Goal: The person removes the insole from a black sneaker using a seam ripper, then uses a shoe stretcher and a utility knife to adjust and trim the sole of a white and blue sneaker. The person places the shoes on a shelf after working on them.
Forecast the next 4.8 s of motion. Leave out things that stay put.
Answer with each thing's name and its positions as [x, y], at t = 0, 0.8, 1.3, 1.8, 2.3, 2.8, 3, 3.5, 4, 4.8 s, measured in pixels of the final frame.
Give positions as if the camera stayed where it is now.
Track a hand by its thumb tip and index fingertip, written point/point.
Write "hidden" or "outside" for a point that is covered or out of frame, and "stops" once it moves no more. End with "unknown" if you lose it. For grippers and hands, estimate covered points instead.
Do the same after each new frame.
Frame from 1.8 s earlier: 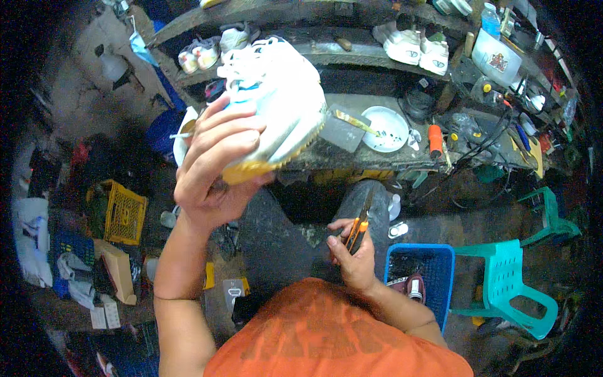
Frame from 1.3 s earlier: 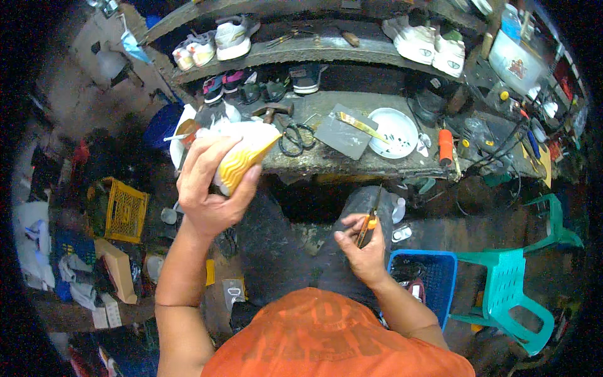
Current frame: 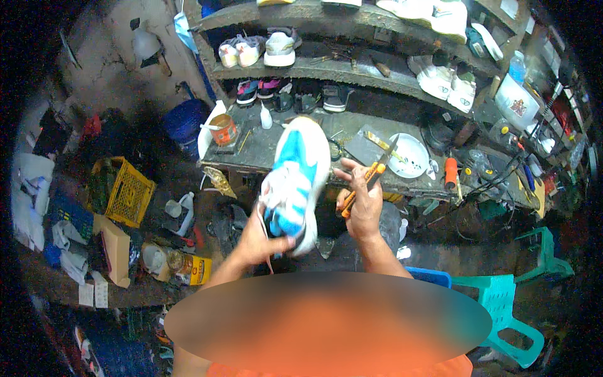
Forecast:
blue and white sneaker with yellow sole: [297, 184] [308, 128] stops
blue and white sneaker with yellow sole: [274, 2] outside [228, 62] [274, 210] [276, 219] [268, 228] [258, 237] [254, 237] [265, 224] [265, 228]
orange and black utility knife: [369, 177] [367, 234] [391, 217] [363, 212] [352, 219] [336, 232] [318, 241] [316, 243] [331, 231] [325, 234]
left hand: [292, 242]/[276, 194] outside [188, 134]/[189, 118] [197, 220]/[223, 195] [222, 214]/[248, 194] [236, 210]/[254, 192] [243, 213]/[267, 198] [241, 207]/[266, 194] [231, 205]/[249, 192] [252, 212]/[268, 200]
right hand: [358, 173]/[350, 173] [357, 224]/[359, 228] [376, 208]/[374, 205] [349, 203]/[332, 183] [324, 222]/[320, 201] [296, 252]/[305, 210] [273, 280]/[288, 222] [272, 286]/[282, 232] [296, 246]/[303, 219] [282, 257]/[294, 229]

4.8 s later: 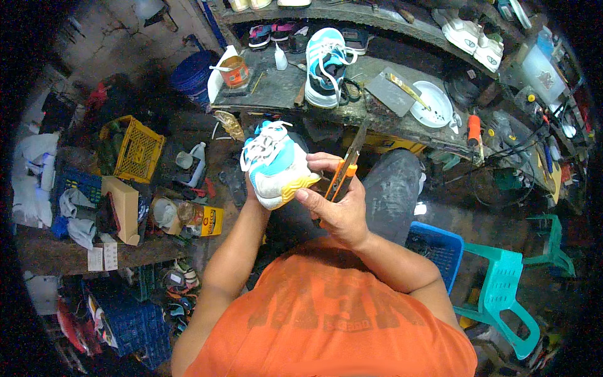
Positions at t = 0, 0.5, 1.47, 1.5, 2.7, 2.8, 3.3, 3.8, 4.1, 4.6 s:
blue and white sneaker with yellow sole: [326, 67] [326, 67] [328, 58] [327, 59] [274, 175] [272, 174] [206, 187] [205, 205] [202, 254] [177, 311]
blue and white sneaker with yellow sole: [278, 166] [282, 158] [304, 208] [304, 207] [296, 217] [291, 214] [240, 229] [243, 234] [227, 250] [188, 304]
orange and black utility knife: [345, 172] [354, 169] [358, 166] [358, 167] [350, 177] [350, 178] [354, 174] [359, 174] stops
left hand: [265, 152]/[283, 140] [246, 145]/[268, 130] [338, 98]/[324, 76] [338, 95]/[326, 77] [256, 230]/[251, 217] [250, 221]/[252, 207] [207, 231]/[200, 217] [223, 244]/[214, 234] [222, 275]/[218, 272] [202, 316]/[200, 313]
right hand: [296, 196]/[310, 166] [315, 179]/[332, 147] [336, 180]/[337, 161] [338, 181]/[339, 163] [334, 181]/[327, 172] [345, 170]/[327, 172] [346, 168]/[340, 172] [351, 164]/[348, 167] stops

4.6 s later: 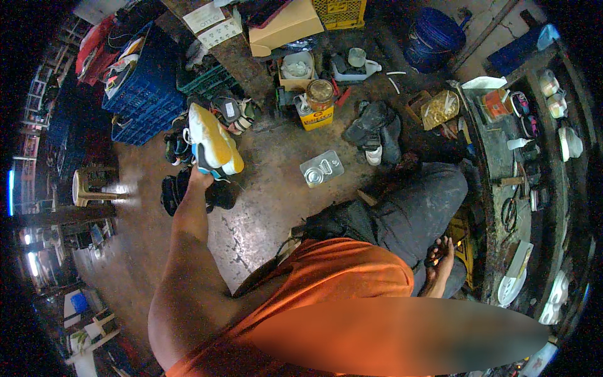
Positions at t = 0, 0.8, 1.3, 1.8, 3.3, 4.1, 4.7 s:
blue and white sneaker with yellow sole: [200, 137] [221, 133] [239, 105] stops
blue and white sneaker with yellow sole: [217, 143] [208, 138] [219, 110] stops
orange and black utility knife: [445, 250] [446, 248] [450, 251] [457, 242] [555, 250] [536, 240] [536, 240]
left hand: [213, 164]/[213, 158] [213, 146]/[204, 152] [265, 147]/[256, 143] [409, 185]/[410, 176] [432, 203]/[433, 199] [441, 200]/[450, 194] [440, 197]/[447, 187]
right hand: [452, 239]/[445, 236] [451, 238]/[444, 236] [451, 242]/[445, 239] [455, 240]/[453, 235] [546, 266]/[548, 261] [523, 285]/[518, 287] [534, 265]/[534, 266]

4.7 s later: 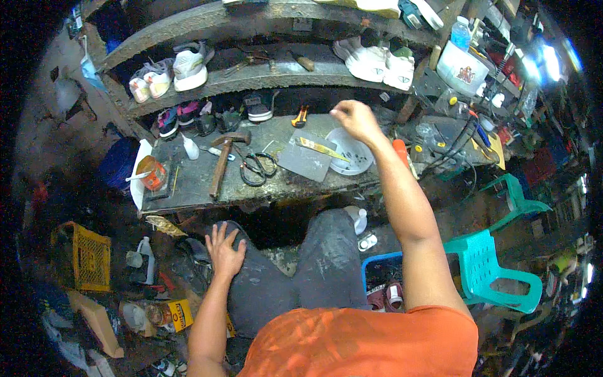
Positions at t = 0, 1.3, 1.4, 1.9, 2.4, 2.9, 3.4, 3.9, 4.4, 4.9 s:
orange and black utility knife: [301, 117] [387, 189] [384, 186] [403, 225] [392, 212] [382, 198] stops
small pale green plastic basket: hidden [372, 192] [372, 192] [388, 204] stops
white sneaker with green lining: [379, 6] [379, 6] [379, 6] [379, 6] [379, 6] [379, 6] [379, 6] [379, 6] [379, 6] outside
right hand: [332, 114]/[336, 111] [378, 190]/[393, 183] [375, 189]/[385, 187] [396, 228]/[405, 229] [379, 191]/[388, 185] [387, 192]/[389, 187] [382, 193]/[385, 189] [380, 190]/[383, 189] [384, 180]/[385, 183] outside

